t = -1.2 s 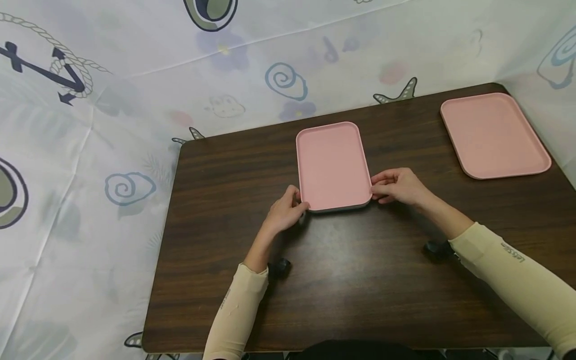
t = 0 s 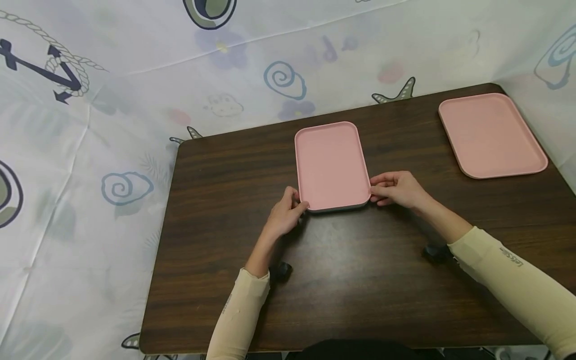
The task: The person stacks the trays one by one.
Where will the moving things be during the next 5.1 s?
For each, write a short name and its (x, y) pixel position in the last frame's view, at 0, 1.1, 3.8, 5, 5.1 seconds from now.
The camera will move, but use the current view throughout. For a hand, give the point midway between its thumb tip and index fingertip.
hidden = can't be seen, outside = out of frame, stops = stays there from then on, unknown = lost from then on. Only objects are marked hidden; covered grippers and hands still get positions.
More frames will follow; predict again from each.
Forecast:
pink rectangular tray: (492, 136) (492, 136) (483, 144) (475, 134) (469, 133)
left hand: (296, 200) (376, 211) (442, 169) (426, 166) (420, 166)
right hand: (362, 187) (483, 164) (517, 176) (522, 170) (513, 171)

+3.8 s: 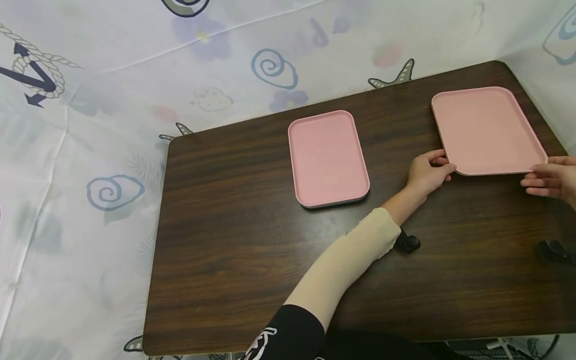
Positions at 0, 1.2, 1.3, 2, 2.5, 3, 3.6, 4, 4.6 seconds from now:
pink rectangular tray: (488, 131) (480, 122) (474, 120) (407, 132) (365, 149) (335, 155) (325, 154) stops
left hand: (443, 159) (427, 157) (421, 158) (362, 175) (324, 192) (293, 194) (285, 187) stops
right hand: (523, 163) (530, 156) (520, 159) (457, 172) (413, 186) (374, 194) (357, 186) stops

